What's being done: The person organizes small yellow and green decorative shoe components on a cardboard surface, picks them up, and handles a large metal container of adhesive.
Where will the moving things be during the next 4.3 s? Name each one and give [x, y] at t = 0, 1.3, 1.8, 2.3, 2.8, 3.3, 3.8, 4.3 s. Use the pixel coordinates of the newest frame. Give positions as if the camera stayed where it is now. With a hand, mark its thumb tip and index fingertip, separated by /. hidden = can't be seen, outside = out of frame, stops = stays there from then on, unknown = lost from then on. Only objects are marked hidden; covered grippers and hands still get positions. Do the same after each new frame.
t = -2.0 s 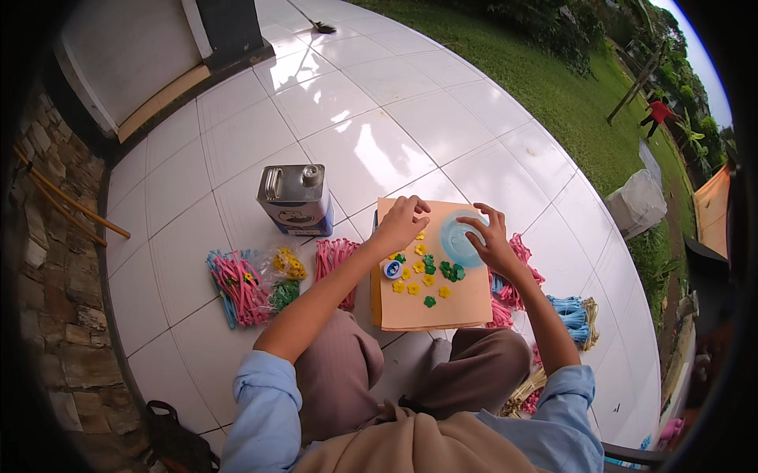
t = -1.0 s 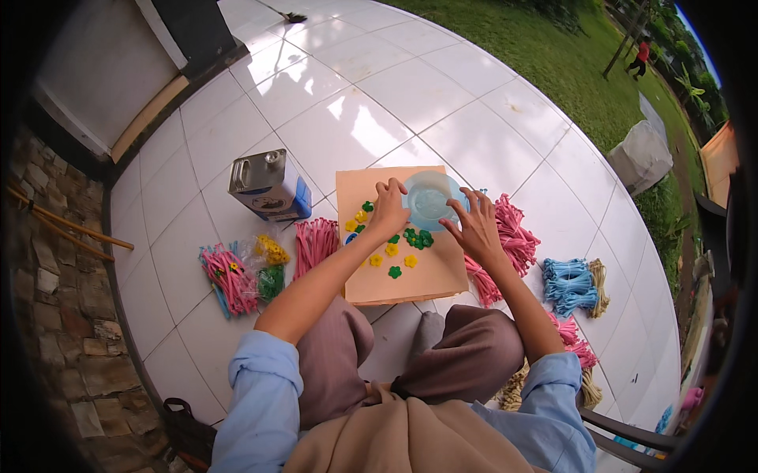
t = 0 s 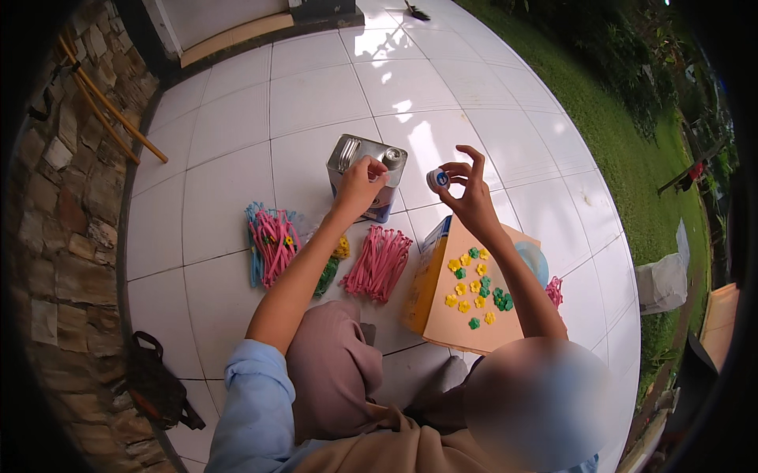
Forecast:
blue and white can cap: [438, 180] [397, 152] stops
left hand: [388, 180]/[381, 170] [462, 146]/[453, 136] [467, 288]/[466, 276] [450, 303]/[457, 289] [473, 317]/[477, 306] [455, 309]/[456, 306] [490, 298]/[494, 290] [490, 296]/[492, 292]
right hand: [436, 189]/[455, 150] [519, 192]/[536, 153] [498, 309]/[501, 290] [486, 303]/[487, 283] [500, 318]/[502, 304] [482, 316]/[483, 297] [529, 289]/[529, 277] [528, 287]/[522, 273]

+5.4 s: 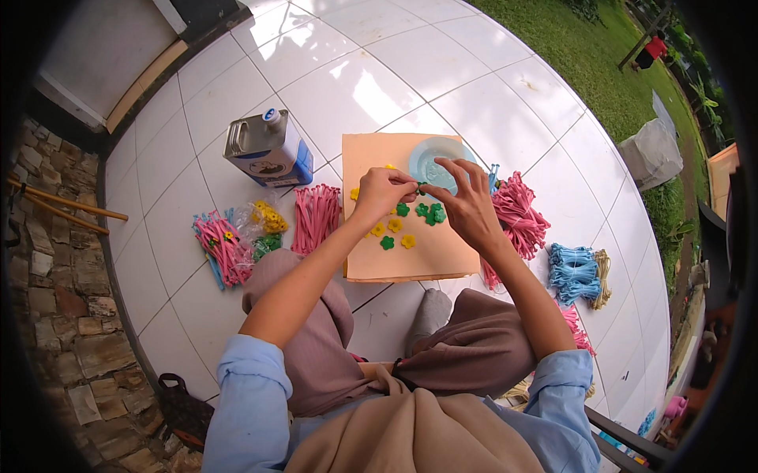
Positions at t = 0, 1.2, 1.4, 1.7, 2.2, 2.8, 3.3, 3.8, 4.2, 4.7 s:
yellow plastic flower: [407, 241] [407, 241] [407, 241] [420, 223] [421, 195] [412, 234] stops
green plastic flower: hidden hidden hidden hidden hidden hidden hidden [421, 212] [430, 202] [428, 242]
green plastic flower: [420, 189] [422, 210] stops
left hand: [412, 185]/[413, 183] [408, 237]/[410, 229] [404, 238]/[407, 228] [408, 224]/[411, 218] [415, 192]/[414, 189] [414, 225]/[411, 218] [426, 220]/[427, 212] [421, 208]/[420, 200] [422, 199]/[421, 202] [424, 234]/[420, 232]
right hand: [447, 199]/[431, 189] [468, 188]/[458, 178] [467, 190]/[455, 179] [467, 192]/[451, 180] [452, 198]/[434, 194] [468, 187]/[459, 177] [466, 187]/[451, 175] [466, 191]/[451, 183] [458, 204]/[442, 201] [468, 210]/[452, 207]

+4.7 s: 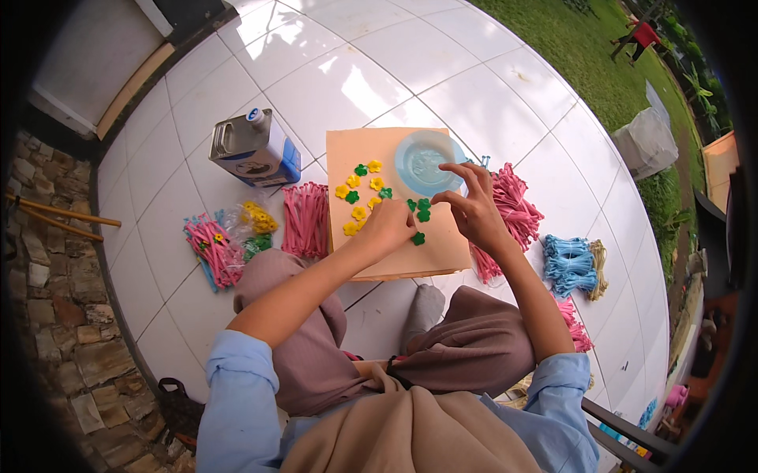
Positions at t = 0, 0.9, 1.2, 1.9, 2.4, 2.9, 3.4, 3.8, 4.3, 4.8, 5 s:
green plastic flower: [423, 205] [429, 210] [431, 211] [421, 228] stops
green plastic flower: hidden hidden hidden [427, 210] [428, 208] [409, 180] [411, 180] [407, 190] [403, 201] [399, 213] [399, 213]
green plastic flower: [411, 205] [411, 205] [411, 205] [411, 205] [411, 205] [411, 205] [411, 205] [412, 205] [413, 205] [410, 185] [412, 184]
left hand: [413, 230]/[409, 228] [423, 214]/[421, 208] [423, 209]/[424, 207] [421, 209]/[415, 207] [420, 208]/[414, 203] [401, 180]/[397, 179] [403, 177]/[401, 178] [414, 204]/[409, 201] [409, 203]/[407, 196] [403, 182]/[403, 179] [403, 182]/[404, 178]
right hand: [457, 205]/[440, 202] [465, 211]/[450, 208] [457, 215]/[440, 212] [466, 194]/[452, 181] [433, 182]/[432, 170] [447, 182]/[433, 169] [447, 191]/[424, 178] [461, 181]/[449, 163] [461, 182]/[446, 166] [442, 193]/[419, 186] [440, 192]/[419, 186]

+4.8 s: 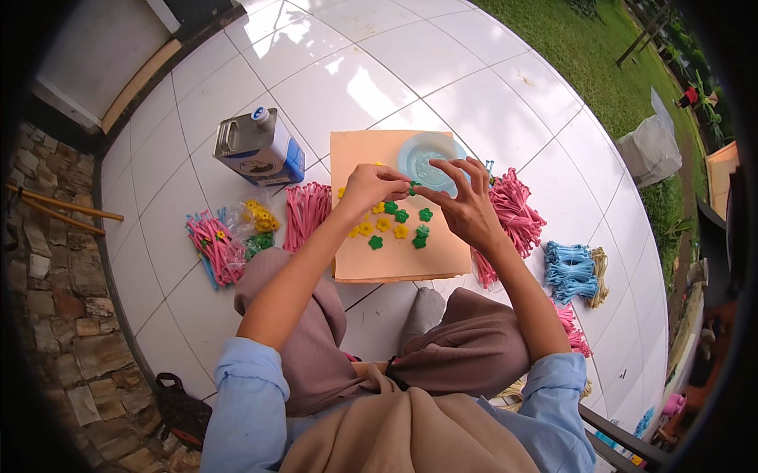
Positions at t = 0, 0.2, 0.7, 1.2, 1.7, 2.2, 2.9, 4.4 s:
pink sandal strap: hidden hidden hidden hidden hidden hidden [309, 213] [216, 190]
green plastic flower: [413, 188] [415, 187] [415, 187] [407, 205] stops
left hand: [406, 185]/[407, 181] [406, 184]/[408, 181] [406, 185]/[408, 182] [401, 198]/[401, 196] [406, 179]/[394, 183] [197, 163]/[209, 181] [302, 212]/[294, 203] [224, 183]/[220, 182]
right hand: [445, 197]/[422, 190] [443, 196]/[422, 189] [448, 194]/[430, 185] [448, 197]/[451, 182] [454, 183]/[463, 171] [253, 149]/[257, 120] [308, 219]/[317, 202] [341, 152]/[395, 80]

